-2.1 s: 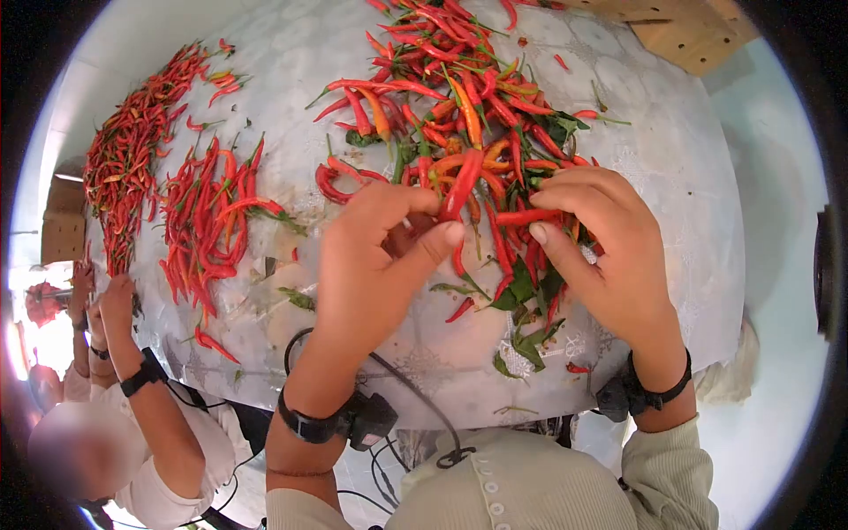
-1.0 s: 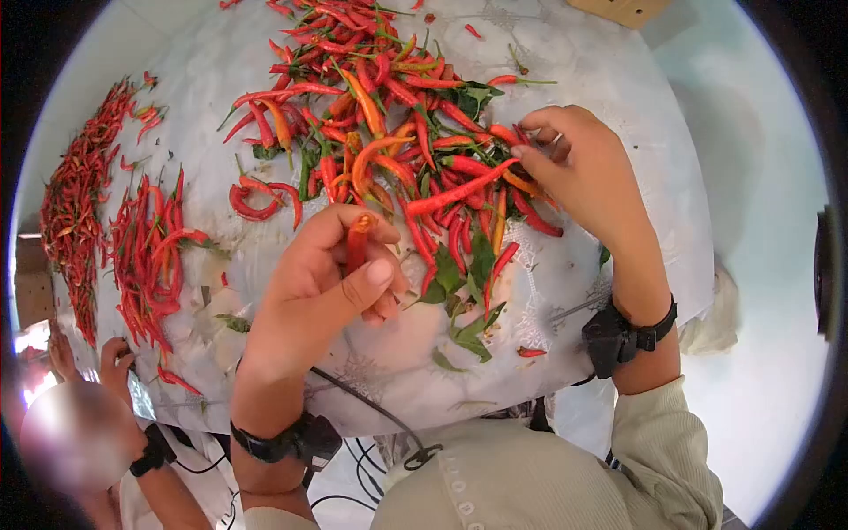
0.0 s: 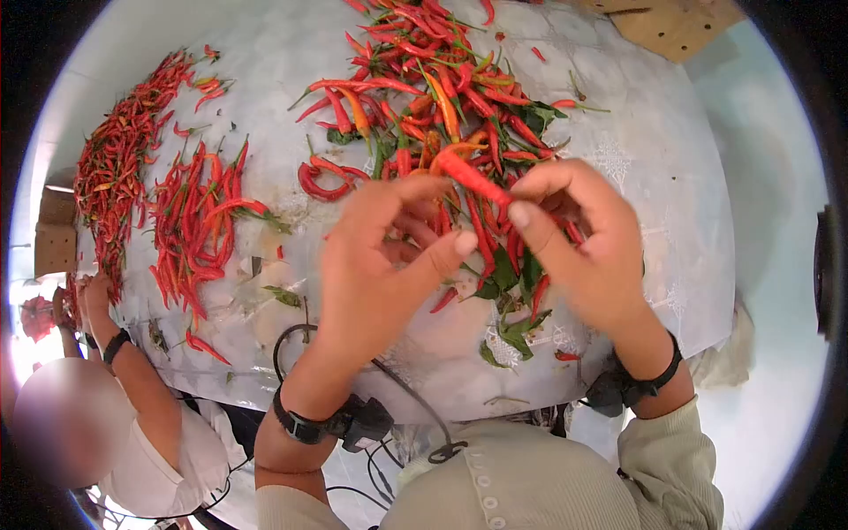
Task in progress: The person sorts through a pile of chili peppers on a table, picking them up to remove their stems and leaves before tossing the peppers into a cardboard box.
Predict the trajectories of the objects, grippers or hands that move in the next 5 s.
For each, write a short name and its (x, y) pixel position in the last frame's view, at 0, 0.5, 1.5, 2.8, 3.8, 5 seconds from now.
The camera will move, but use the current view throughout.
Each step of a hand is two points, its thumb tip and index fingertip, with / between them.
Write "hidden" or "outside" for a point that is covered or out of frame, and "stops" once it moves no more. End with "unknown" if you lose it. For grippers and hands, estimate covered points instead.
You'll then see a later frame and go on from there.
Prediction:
thick red chili: (385, 235) (373, 252) hidden hidden hidden hidden
plump red chili: (473, 176) (354, 185) (388, 191) (397, 257) (395, 267) hidden
curved orange chili: (453, 148) (453, 148) (476, 174) (423, 244) (381, 270) (448, 223)
curved red chili: hidden hidden hidden (603, 207) (581, 178) (468, 271)
left hand: (460, 234)/(448, 195) (378, 199)/(386, 189) (431, 213)/(415, 189) (399, 205)/(415, 195) (406, 218)/(421, 195) (457, 246)/(455, 223)
right hand: (520, 217)/(527, 198) (480, 191)/(473, 156) (532, 192)/(541, 172) (553, 191)/(558, 177) (591, 188)/(593, 173) (486, 267)/(475, 237)

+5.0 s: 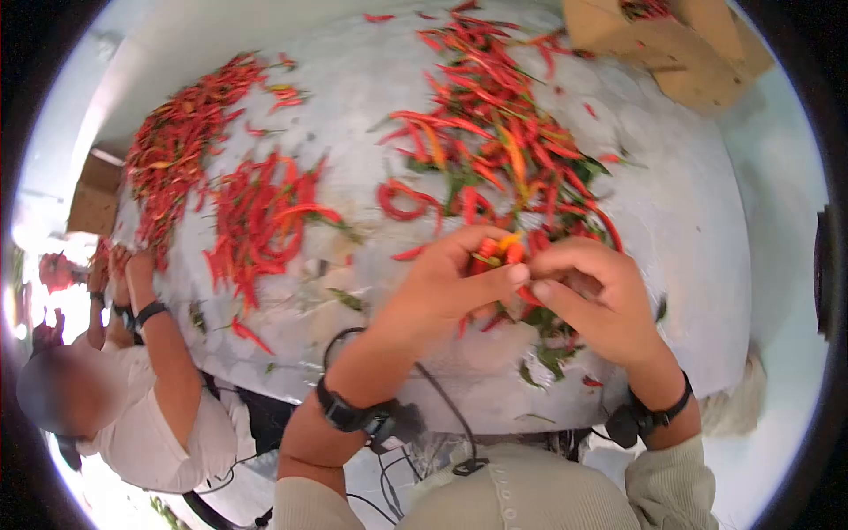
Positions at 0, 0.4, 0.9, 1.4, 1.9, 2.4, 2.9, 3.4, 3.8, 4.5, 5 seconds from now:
curved orange chili: (511, 252) (449, 277) (442, 278) hidden hidden hidden hidden hidden hidden hidden hidden
curved red chili: (526, 291) (482, 254) (462, 243) hidden hidden hidden hidden hidden hidden hidden hidden
short red chili: hidden hidden (606, 192) (582, 226) (583, 225) (597, 226) (616, 205) stops
red chili with green stem: (413, 252) (413, 252) (413, 252) (413, 252) (453, 245) (497, 238) (389, 214) (501, 271) (464, 227) (466, 255) (452, 246)
slender orange chili: hidden hidden hidden hidden hidden hidden hidden hidden hidden (475, 210) (445, 216)
left hand: (521, 271)/(518, 253) (459, 215)/(471, 224) (438, 208)/(466, 203) (237, 186)/(204, 189) (483, 207)/(455, 201) (489, 206)/(505, 199) (445, 213)/(428, 205) (535, 285)/(520, 263) (498, 227)/(499, 212) (470, 197)/(481, 197) (447, 202)/(449, 194)
right hand: (542, 289)/(535, 265) (623, 242)/(635, 233) (625, 215)/(623, 198) (606, 226)/(597, 200) (607, 229)/(603, 204) (623, 207)/(622, 193) (587, 254)/(585, 237) (570, 227)/(568, 211) (547, 216)/(559, 204) (504, 237)/(518, 227) (518, 179)/(535, 175)

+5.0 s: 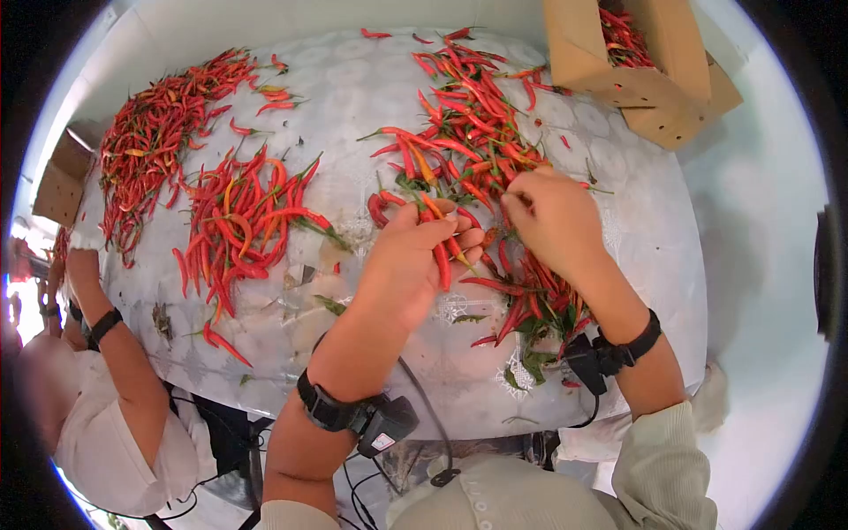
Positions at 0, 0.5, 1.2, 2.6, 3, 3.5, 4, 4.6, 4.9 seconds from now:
red chili with green stem: (440, 258) (465, 275) (488, 274) (434, 250) (420, 245) (435, 244) (391, 245) (389, 249) (403, 257)
slender orange chili: (444, 228) (476, 245) (500, 259) (451, 234) (435, 228) (452, 231) (404, 210) (400, 215) (415, 219)
red chili with thin stem: hidden (501, 269) (520, 289) (439, 243) hidden hidden hidden hidden hidden
tapered orange-red chili: hidden hidden hidden hidden hidden hidden hidden (412, 144) (488, 176)
left hand: (448, 214)/(448, 207) (481, 220)/(488, 221) (525, 255)/(515, 252) (435, 192)/(453, 204) (417, 196)/(436, 200) (421, 192)/(446, 196) (376, 180)/(392, 179) (375, 186)/(383, 193) (407, 192)/(416, 190)
right hand: (509, 198)/(523, 196) (557, 226)/(544, 235) (548, 258)/(539, 244) (483, 296)/(476, 268) (478, 138)/(479, 131) (490, 142)/(500, 133) (423, 136)/(430, 136) (439, 165)/(448, 152) (514, 199)/(513, 190)

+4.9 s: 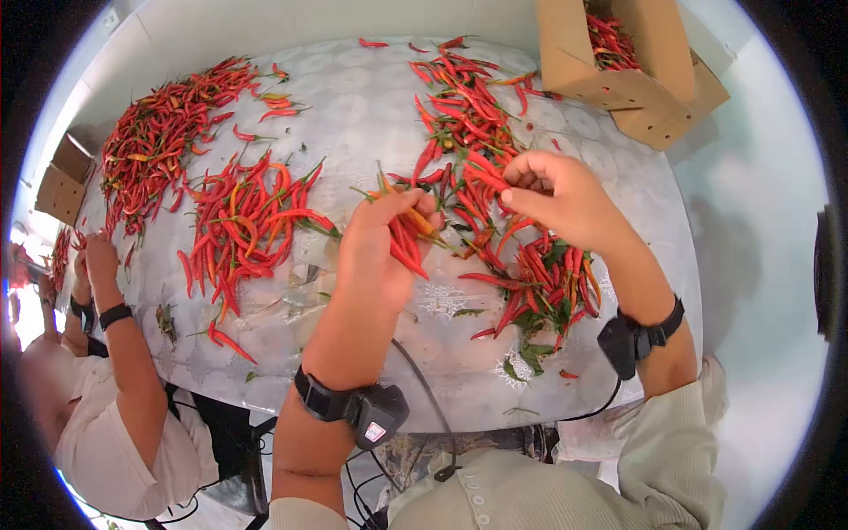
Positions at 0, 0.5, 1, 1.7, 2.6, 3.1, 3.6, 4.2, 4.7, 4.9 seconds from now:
red chili with green stem: (404, 252) (439, 267) (447, 266) (448, 261) hidden hidden hidden hidden hidden hidden
slender orange chili: (415, 217) (455, 230) (463, 220) (478, 234) hidden hidden hidden hidden hidden hidden
tapered orange-red chili: (482, 176) (471, 252) (476, 258) (497, 261) hidden hidden hidden hidden hidden hidden
long red chili: (488, 166) (557, 189) (581, 202) (572, 210) (582, 223) (569, 222) (557, 232) (548, 230) stops
red chili with green stem: (488, 280) (488, 280) (488, 280) (488, 280) (488, 280) (487, 288) (480, 254) (481, 252) (479, 244) (476, 240)
deep red chili: hidden hidden hidden hidden (531, 295) (531, 295) (531, 295) (531, 295) (516, 280) (529, 284)
left hand: (408, 192)/(416, 190) (463, 213)/(471, 208) (475, 224)/(471, 204) (454, 201)/(485, 204) (287, 166)/(255, 144) (499, 295)/(502, 272) (494, 236)/(491, 222) (501, 238)/(492, 217) (498, 244)/(479, 214) (493, 239)/(477, 215)
right hand: (507, 196)/(506, 189) (562, 207)/(547, 198) (586, 205)/(563, 199) (580, 236)/(577, 217) (591, 232)/(594, 215) (597, 227)/(591, 219) (573, 258)/(573, 232) (539, 283)/(545, 270) (528, 297)/(538, 281) (531, 292)/(541, 276)

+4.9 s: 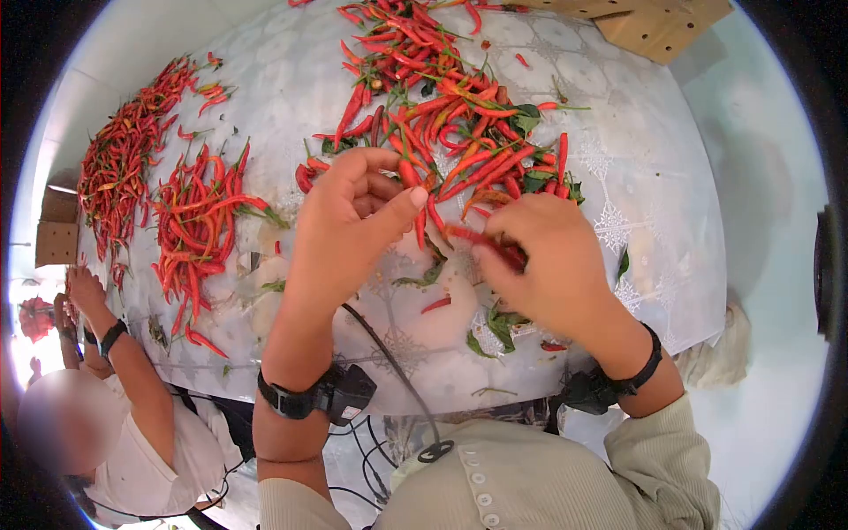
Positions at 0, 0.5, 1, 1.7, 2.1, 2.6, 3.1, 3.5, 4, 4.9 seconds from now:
red chili with green stem: (415, 193) (426, 206) (439, 220) (408, 190) (403, 190) (410, 200) (390, 190) (395, 193) (388, 179) (379, 178)
deep red chili: (484, 242) (451, 267) stops
small orange-red chili: hidden hidden hidden hidden (479, 182) (476, 220) (408, 202) (409, 202) (405, 209) (400, 219)
thin dark red chili: hidden hidden hidden hidden hidden (480, 177) (480, 177) (473, 191) (482, 202) hidden
left hand: (419, 194)/(401, 165) (438, 204)/(438, 199) (456, 237)/(447, 206) (419, 186)/(428, 170) (404, 182)/(426, 159) (430, 204)/(437, 192) (404, 196)/(420, 183) (411, 199)/(425, 189) (396, 179)/(416, 175) (393, 178)/(415, 180)
right hand: (488, 253)/(498, 232) (483, 226)/(486, 210) (529, 191)/(530, 170) (503, 155)/(501, 133) (515, 190)/(507, 170) (504, 213)/(492, 200) (517, 185)/(513, 163) (512, 203)/(515, 179) (508, 214)/(511, 193) unknown

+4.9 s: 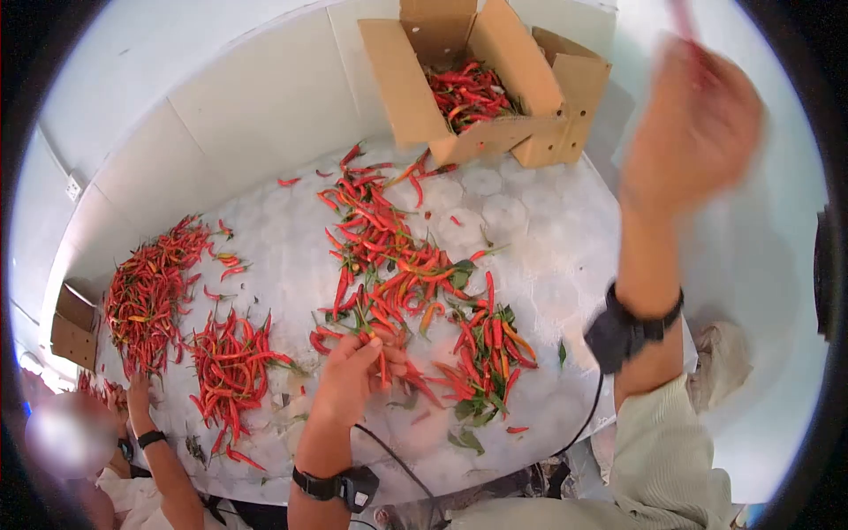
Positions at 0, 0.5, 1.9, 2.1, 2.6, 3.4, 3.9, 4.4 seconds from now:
bright red chili: hidden hidden (447, 291) (411, 323) (375, 338) (329, 325) hidden hidden
orange-red chili: hidden hidden hidden hidden hidden (460, 296) (513, 196) hidden
left hand: (374, 339)/(388, 337) (372, 338)/(381, 333) (383, 340)/(380, 320) (404, 346)/(405, 331) (365, 332)/(370, 333) (301, 321)/(314, 319) (298, 322)/(315, 318) (331, 325)/(345, 326)
right hand: (666, 44)/(695, 52) (551, 301)/(568, 286) (461, 301)/(460, 292) (426, 330)/(423, 324) (446, 332)/(431, 323) (465, 292)/(463, 284) (531, 226)/(532, 209) (481, 28)/(489, 27)

